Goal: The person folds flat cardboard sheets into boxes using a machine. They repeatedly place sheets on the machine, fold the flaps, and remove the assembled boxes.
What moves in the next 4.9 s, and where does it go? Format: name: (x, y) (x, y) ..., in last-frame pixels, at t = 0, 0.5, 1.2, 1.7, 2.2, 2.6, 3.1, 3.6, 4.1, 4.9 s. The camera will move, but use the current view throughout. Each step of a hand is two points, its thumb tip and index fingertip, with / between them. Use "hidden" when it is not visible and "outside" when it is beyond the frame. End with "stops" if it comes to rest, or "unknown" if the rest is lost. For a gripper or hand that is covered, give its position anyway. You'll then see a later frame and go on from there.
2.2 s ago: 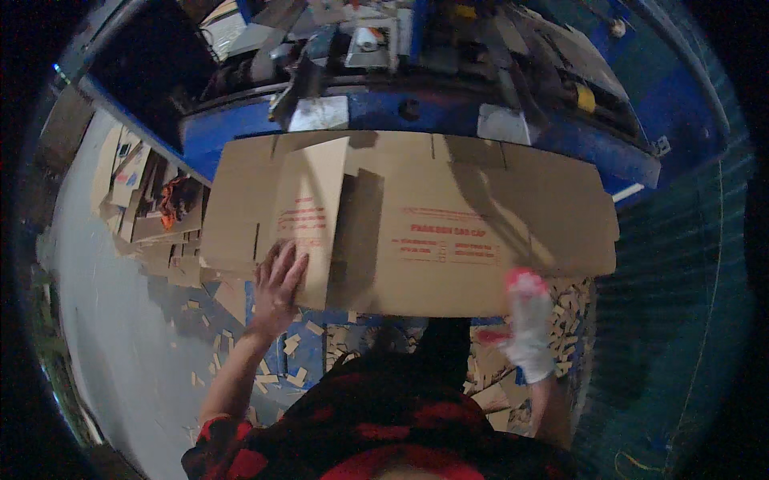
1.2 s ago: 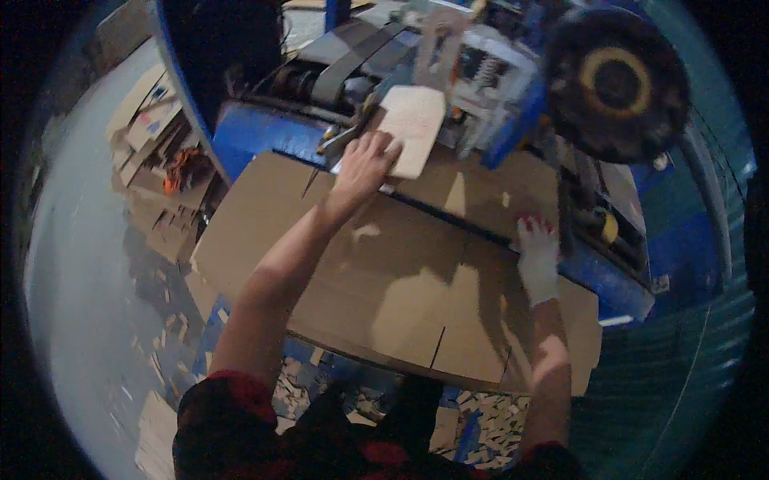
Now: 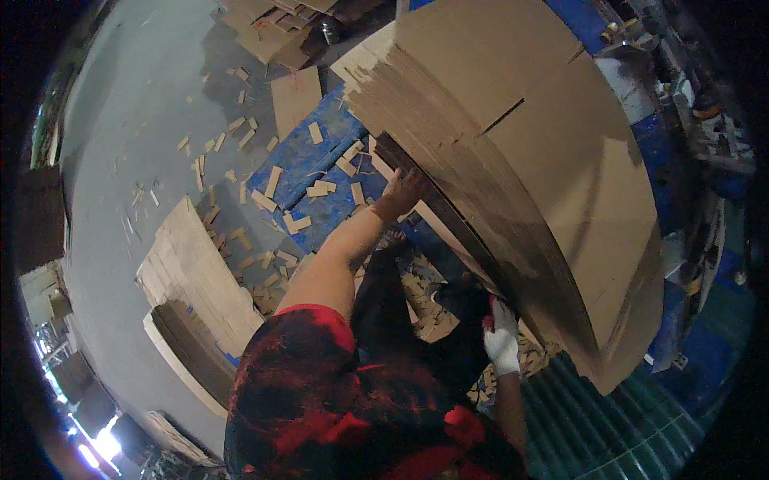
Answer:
bundle of flat cardboard sheets: (451, 222) (452, 244) (448, 264) (495, 336) (663, 262) (598, 201) (606, 231) hidden hidden hidden
printed cardboard box blank: hidden hidden hidden hidden hidden hidden hidden (601, 249) (620, 254) (641, 301)
left hand: (412, 197)/(422, 182) (406, 200)/(416, 191) (382, 214)/(395, 201) (343, 237)/(372, 208) (620, 124)/(597, 81) (479, 25)/outside (383, 20)/(367, 2) (403, 17)/outside outside (397, 34)/outside
right hand: (489, 320)/(496, 298) (477, 314)/(505, 290) (478, 309)/(486, 299) (509, 384)/(522, 371) (641, 409)/(658, 363) (645, 303)/(669, 295) (609, 356)/(607, 378) (604, 354)/(599, 371) (611, 346)/(605, 372) (611, 391)/(624, 405)

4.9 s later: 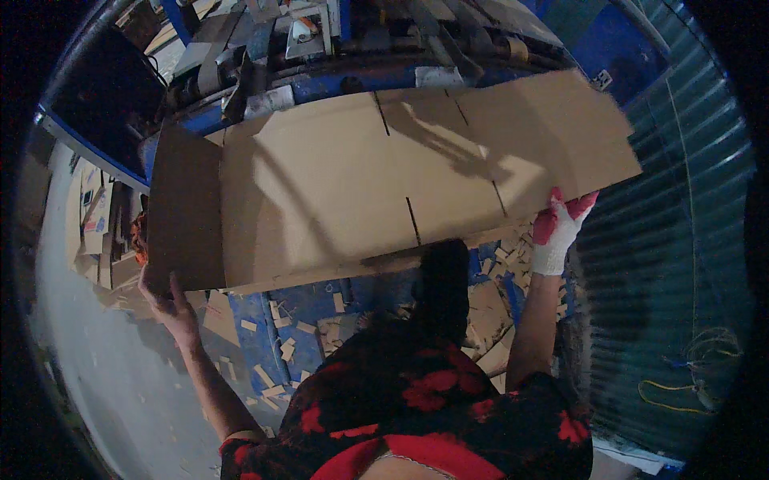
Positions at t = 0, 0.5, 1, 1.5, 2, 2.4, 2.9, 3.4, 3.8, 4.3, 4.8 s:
printed cardboard box blank: (384, 174) (341, 186) (346, 181) (359, 124) (352, 43) hidden hidden hidden hidden hidden hidden
printed cardboard box blank: hidden hidden hidden (375, 210) (375, 210) (342, 170) (347, 183) (361, 173) (349, 181) (361, 109) (378, 26)
left hand: (168, 272)/(147, 259) (254, 264)/(253, 230) (263, 255)/(274, 223) (265, 190)/(273, 154) (275, 94)/(269, 67) (200, 240)/(178, 234) (196, 251)/(167, 252) (168, 232)/(168, 223) (229, 271)/(213, 253) (268, 164)/(265, 124) (275, 108)/(275, 89)
right hand: (553, 197)/(586, 180) (456, 240)/(442, 222) (448, 229)/(433, 212) (446, 164)/(432, 148) (422, 68)/(412, 56) (499, 170)/(500, 146) (563, 223)/(579, 215) (565, 203)/(575, 188) (504, 237)/(506, 203) (444, 144)/(420, 127) (429, 69)/(419, 49)

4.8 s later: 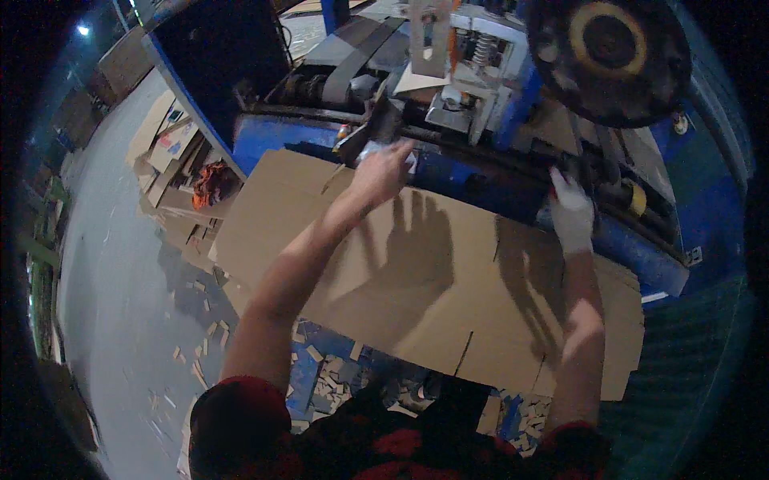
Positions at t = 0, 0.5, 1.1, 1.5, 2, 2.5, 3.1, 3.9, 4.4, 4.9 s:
printed cardboard box blank: (433, 282) (413, 301) (463, 338) (441, 301) (480, 203) (529, 128) hidden hidden hidden hidden
printed cardboard box blank: hidden hidden hidden hidden (447, 306) (447, 306) (422, 298) (453, 271) (478, 177) hidden
left hand: (393, 165)/(401, 143) (254, 265)/(227, 247) (230, 253)/(201, 229) (300, 292)/(294, 253) (372, 220)/(387, 190) (405, 165)/(406, 133) (255, 284)/(226, 266) (331, 291)/(333, 255) (372, 183)/(387, 156) (342, 205)/(340, 183)
right hand: (556, 197)/(556, 172) (570, 399)/(593, 389) (588, 416)/(612, 416) (506, 378)/(490, 348) (540, 267)/(524, 239) (562, 197)/(564, 178) (587, 408)/(604, 410) (511, 356)/(499, 333) (526, 251)/(519, 230) (577, 263)/(588, 241)

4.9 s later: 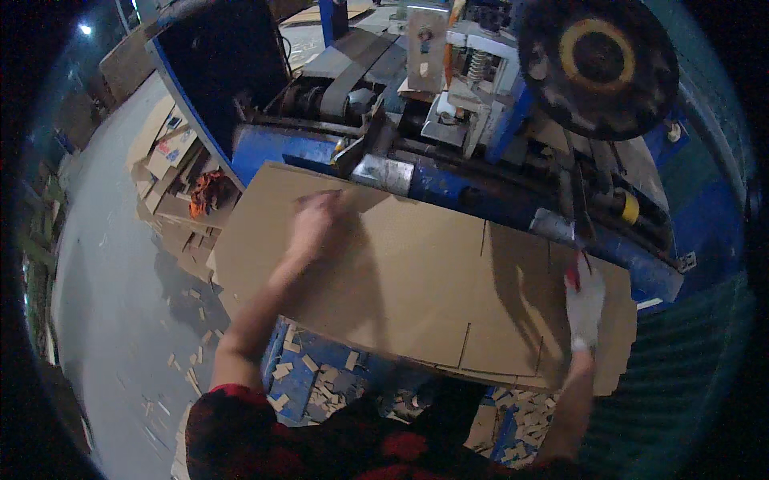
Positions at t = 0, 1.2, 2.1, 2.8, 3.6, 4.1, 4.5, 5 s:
printed cardboard box blank: (427, 282) (451, 298) (461, 222) hidden hidden hidden hidden hidden
printed cardboard box blank: hidden hidden (434, 318) (434, 318) (408, 302) (421, 297) (462, 243) (492, 155)
left hand: (339, 217)/(337, 194) (220, 266)/(218, 244) (359, 244)/(374, 213) (382, 199)/(390, 172) (243, 276)/(213, 257) (295, 300)/(291, 264) (350, 262)/(370, 234) (387, 143)/(391, 121)
right hand: (570, 273)/(581, 250) (573, 391)/(582, 386) (530, 293)/(511, 269) (557, 230)/(560, 209) (596, 416)/(600, 405) (491, 387)/(479, 356) (531, 308)/(512, 283) (544, 203)/(542, 179)

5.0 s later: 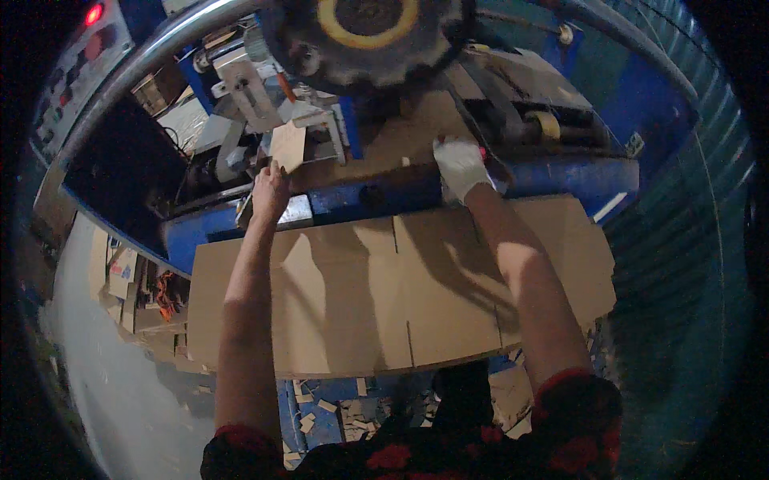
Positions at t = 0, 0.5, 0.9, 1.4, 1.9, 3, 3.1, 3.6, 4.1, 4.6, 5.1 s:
printed cardboard box blank: (396, 294) (405, 286) (404, 305) (401, 324) (383, 323) (373, 123) (373, 123) hidden hidden hidden hidden
printed cardboard box blank: hidden hidden hidden hidden hidden (365, 300) (365, 300) (369, 309) (406, 316) (374, 307) (380, 305)
left hand: (281, 183)/(276, 163) (208, 324)/(191, 318) (206, 338)/(187, 338) (190, 338)/(188, 322) (280, 374)/(273, 341) (296, 186)/(288, 169) (292, 222)/(284, 198) (223, 360)/(201, 356) (198, 359)/(177, 344) (281, 369)/(290, 344) (273, 359)/(277, 334)
right hand: (448, 165)/(436, 144) (537, 304)/(556, 278) (572, 322)/(600, 319) (581, 323)/(605, 306) (494, 367)/(478, 348) (459, 169)/(447, 143) (475, 178)/(469, 152) (578, 333)/(599, 319) (584, 339)/(616, 323) (464, 376)/(446, 358) (472, 367)/(448, 350)

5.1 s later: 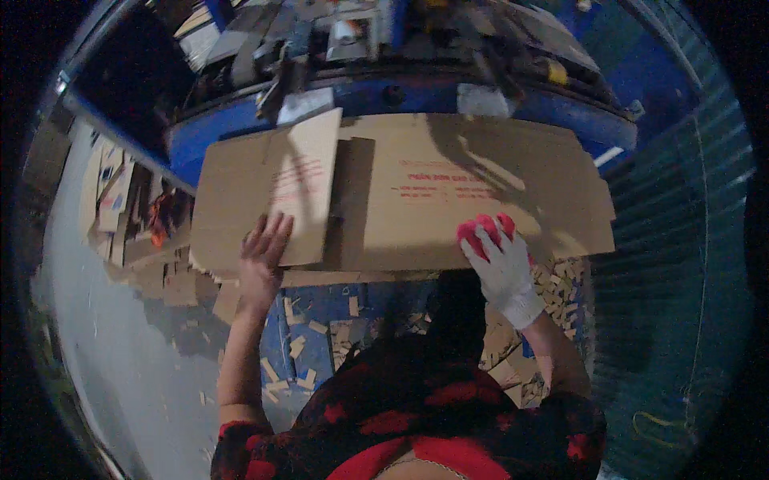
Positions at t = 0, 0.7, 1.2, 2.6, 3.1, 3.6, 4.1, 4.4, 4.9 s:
printed cardboard box blank: (396, 194) (398, 82) hidden hidden hidden hidden hidden hidden hidden
printed cardboard box blank: hidden (403, 210) (403, 210) (392, 199) (406, 186) (389, 86) hidden hidden hidden
printed cardboard box blank: hidden hidden hidden hidden hidden (401, 190) (385, 187) (389, 209) (396, 199)
left hand: (284, 246)/(292, 215) (304, 115)/(302, 90) (227, 225)/(203, 216) (267, 269)/(252, 240) (294, 225)/(297, 189) (308, 105)/(309, 81) (226, 219)/(206, 211) (223, 258)/(202, 250) (194, 241)/(174, 227)
right hand: (485, 261)/(465, 237) (466, 113)/(447, 93) (541, 182)/(550, 154) (515, 267)/(506, 242) (496, 240)/(484, 216) (472, 110)/(458, 92) (537, 190)/(544, 165) (561, 267)/(584, 254) (571, 265)/(588, 248)

